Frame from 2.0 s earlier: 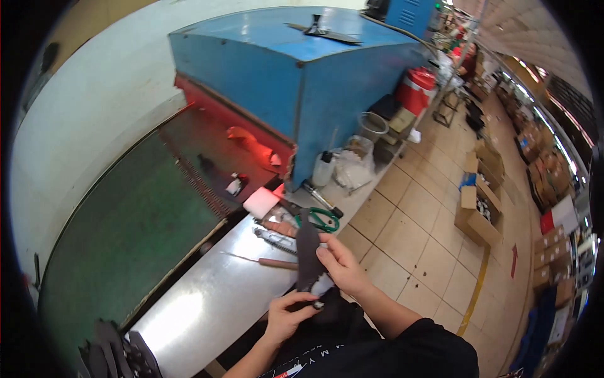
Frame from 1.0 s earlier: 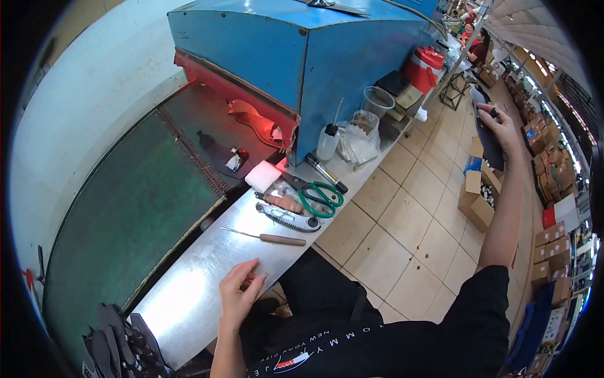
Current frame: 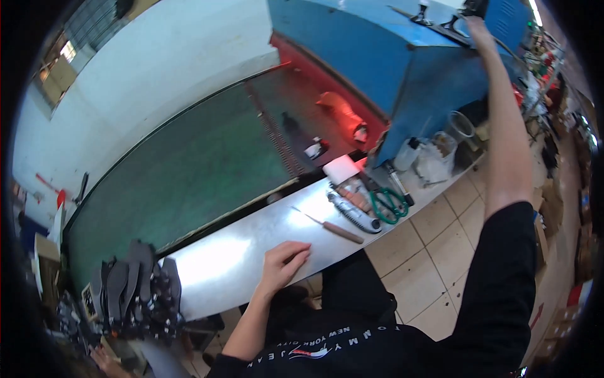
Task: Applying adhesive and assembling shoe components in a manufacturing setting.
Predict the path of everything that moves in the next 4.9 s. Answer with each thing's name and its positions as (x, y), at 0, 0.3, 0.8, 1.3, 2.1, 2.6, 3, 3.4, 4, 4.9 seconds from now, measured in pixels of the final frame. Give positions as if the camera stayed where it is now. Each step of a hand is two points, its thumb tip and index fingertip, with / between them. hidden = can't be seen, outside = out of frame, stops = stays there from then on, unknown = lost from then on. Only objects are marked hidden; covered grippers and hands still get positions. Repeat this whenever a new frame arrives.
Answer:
black sole with attached heel: (451, 31) (426, 37) stops
black shoe sole: (301, 139) (301, 139) (301, 139) (301, 139) (301, 262) (298, 280) (290, 281) (291, 285) (291, 285) (294, 290)
glossy black shoe heel: (316, 148) (316, 148) (316, 148) (302, 140) (256, 273) (255, 285) (257, 280) (257, 280) (258, 279) (271, 286)
left hand: (303, 254)/(307, 248) (272, 198)/(270, 190) (297, 149)/(289, 144) (295, 147)/(282, 140) (262, 279)/(257, 267) (256, 287)/(254, 278) (256, 285)/(257, 272) (263, 290)/(258, 273) (263, 290)/(259, 274) (269, 300)/(269, 284)
right hand: (460, 30)/(464, 20) (379, 182)/(369, 174) (293, 264)/(290, 258) (292, 264)/(289, 258) (292, 251)/(302, 243) (298, 292)/(287, 263) (300, 292)/(286, 268) (298, 296)/(284, 272) stops

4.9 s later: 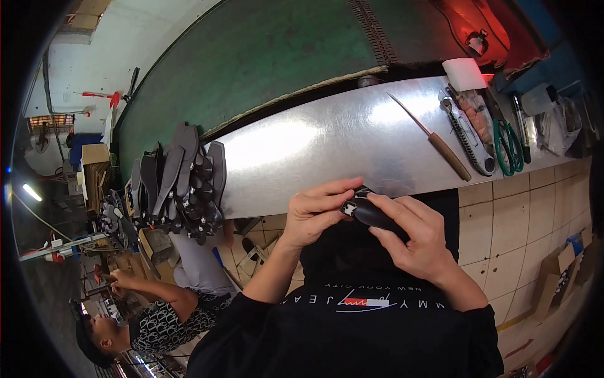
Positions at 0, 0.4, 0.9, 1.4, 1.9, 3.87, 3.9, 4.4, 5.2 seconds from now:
black shoe sole: (381, 217) (379, 218) (382, 214) (389, 222) (366, 204) (395, 211) (393, 207) (384, 164) (387, 176)
glossy black shoe heel: (355, 205) (362, 208) (367, 200) (367, 199) (359, 197) (333, 189) (329, 186) (312, 166) (316, 168)
left hand: (343, 214)/(351, 194) (348, 215)/(361, 198) (353, 205)/(365, 183) (360, 205)/(368, 184) (350, 194)/(358, 175) (355, 187)/(356, 180) (346, 184)/(347, 178) (311, 148)/(321, 149) (325, 147)/(330, 159)
right hand: (379, 227)/(377, 196) (377, 227)/(374, 193) (383, 216)/(381, 208) (379, 233)/(380, 217) (373, 226)/(377, 217) (484, 165)/(473, 136) (530, 139)/(518, 109) unknown

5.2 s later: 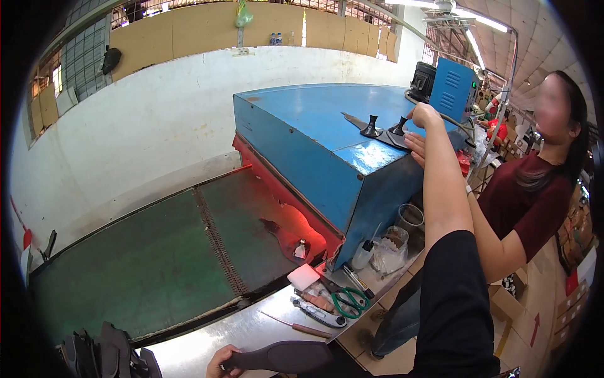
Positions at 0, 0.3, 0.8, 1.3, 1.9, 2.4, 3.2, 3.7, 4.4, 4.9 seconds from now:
black shoe sole: (283, 357) (285, 353) (283, 355) (253, 317) (234, 308) (273, 318) (282, 340) (286, 354) (240, 319) (255, 328)
glossy black shoe heel: (228, 364) (229, 365) (225, 364) (221, 362) (225, 362) (252, 372) (242, 371) (237, 377) (246, 377) (254, 368)
wooden-handled awl: (298, 327) (298, 327) (298, 327) (298, 327) (283, 349) (267, 369) (277, 365) outside outside (257, 361)
left hand: (229, 350)/(235, 357) (231, 357)/(234, 351) (227, 358)/(238, 356) (216, 350)/(223, 341) (210, 347)/(222, 346) (241, 350)/(252, 351) (207, 359)/(247, 363) (198, 364)/(241, 367) (219, 350)/(236, 350) (244, 357)/(253, 355)
right hand: (418, 120)/(409, 117) (416, 135)/(406, 123) (411, 136)/(402, 127) (368, 195)/(361, 176) (303, 326)/(296, 319) (277, 371)/(265, 351) (278, 367)/(266, 365) outside outside (260, 376)/(248, 352)

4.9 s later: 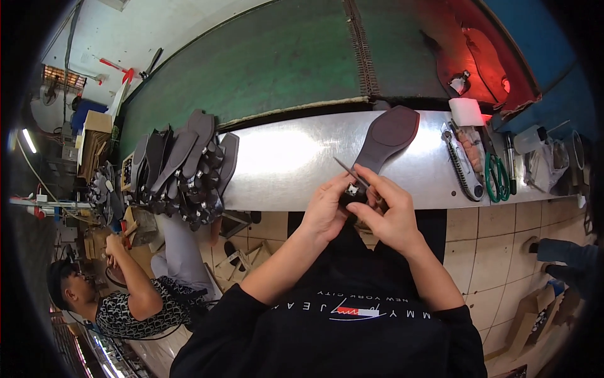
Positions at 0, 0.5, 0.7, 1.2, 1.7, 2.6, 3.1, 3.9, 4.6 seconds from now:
black shoe sole: (382, 144) (354, 127) (183, 95) (163, 157) (163, 157) (163, 157) (163, 157) hidden hidden
glossy black shoe heel: (354, 193) (340, 176) hidden hidden hidden hidden hidden hidden hidden
black shoe sole: (447, 66) (447, 66) (447, 66) (447, 66) (447, 66) (425, 52) (441, 172) (377, 215) (379, 215)
glossy black shoe heel: (460, 82) (460, 82) (460, 82) (460, 82) (457, 82) (412, 28) (352, 189) (349, 203) (350, 202)
wooden-handled awl: (365, 184) (387, 178) (406, 154) (424, 153) (438, 167) stops
left hand: (349, 173)/(360, 176) (327, 157)/(329, 145) (186, 140)/(178, 130) (140, 136)/(139, 132) (445, 83)/(454, 70) (411, 39)/(404, 25) (345, 194)/(350, 176) (346, 211)/(352, 189) (349, 214)/(356, 190)
right hand: (355, 207)/(361, 167) (371, 194)/(367, 160) (418, 175)/(407, 146) (430, 172)/(428, 153) (448, 213)/(454, 192) (450, 217)/(450, 207) (446, 192)/(435, 170) (379, 235)/(384, 205) (382, 234)/(383, 203)

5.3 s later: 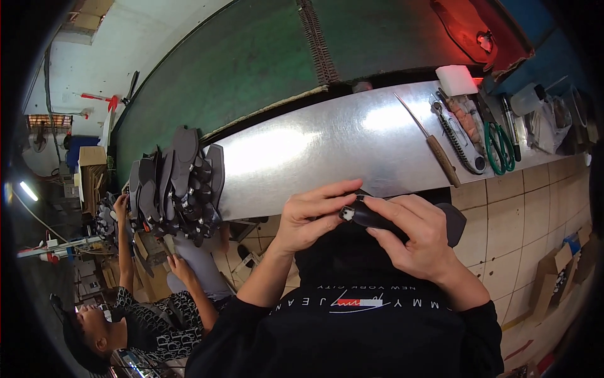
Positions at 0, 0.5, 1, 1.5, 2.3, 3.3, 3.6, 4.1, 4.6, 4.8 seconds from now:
black shoe sole: (382, 219) (390, 212) (395, 212) (393, 211) (388, 211) (390, 220) (393, 218) (359, 226) (314, 137) (334, 122)
glossy black shoe heel: (352, 210) (363, 199) (368, 197) (367, 190) (350, 211) (350, 223) (344, 224) (313, 231) (289, 194) (312, 201)
wooden-handled awl: (433, 143) (433, 143) (433, 143) (433, 143) (433, 143) (433, 143) (433, 143) (433, 143) (410, 133) (344, 209)
left hand: (338, 217)/(354, 196) (348, 207)/(366, 183) (355, 208)/(368, 182) (358, 200)/(368, 175) (347, 194)/(364, 190) (358, 216)/(364, 214) (358, 212)/(363, 213) (328, 219)/(331, 219) (281, 176)/(296, 168) (305, 172)/(321, 171)
right hand: (377, 228)/(375, 200) (378, 218)/(378, 197) (382, 225)/(379, 210) (376, 220)/(378, 207) (375, 215)/(386, 210) (371, 224)/(383, 220) (369, 223)/(375, 216) (356, 223)/(359, 216) (412, 151)/(406, 135) (357, 211)/(344, 177)

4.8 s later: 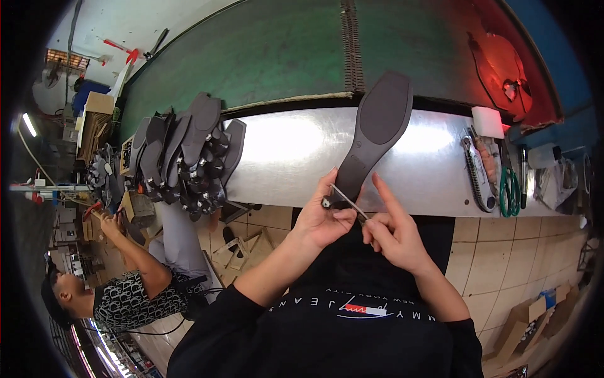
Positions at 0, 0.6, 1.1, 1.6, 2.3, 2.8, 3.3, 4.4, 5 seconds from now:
black shoe sole: (374, 130) (406, 160) (406, 164) (420, 173) (411, 197) (311, 128) (337, 122) (138, 145) (144, 139)
glossy black shoe heel: (332, 201) (348, 210) (346, 210) (349, 193) (339, 195) (348, 201) (348, 199) hidden hidden
wooden-handled awl: (364, 216) (382, 217) (392, 218) (374, 223) (369, 218) (379, 210) (362, 215) (439, 156) (452, 166)
left hand: (332, 171)/(348, 174) (354, 178)/(362, 187) (355, 176)/(362, 188) (324, 161)/(360, 178) (293, 163)/(349, 183) (326, 156)/(353, 171) (331, 150)/(346, 177) (141, 153)/(135, 148) (395, 150)/(398, 142)
right hand: (376, 222)/(371, 186) (383, 222)/(377, 200) (392, 217)/(377, 205) (373, 223)/(371, 191) (371, 222)/(370, 216) (380, 214)/(382, 211) (366, 220)/(369, 220) (442, 161)/(442, 146) (464, 140)/(475, 114)

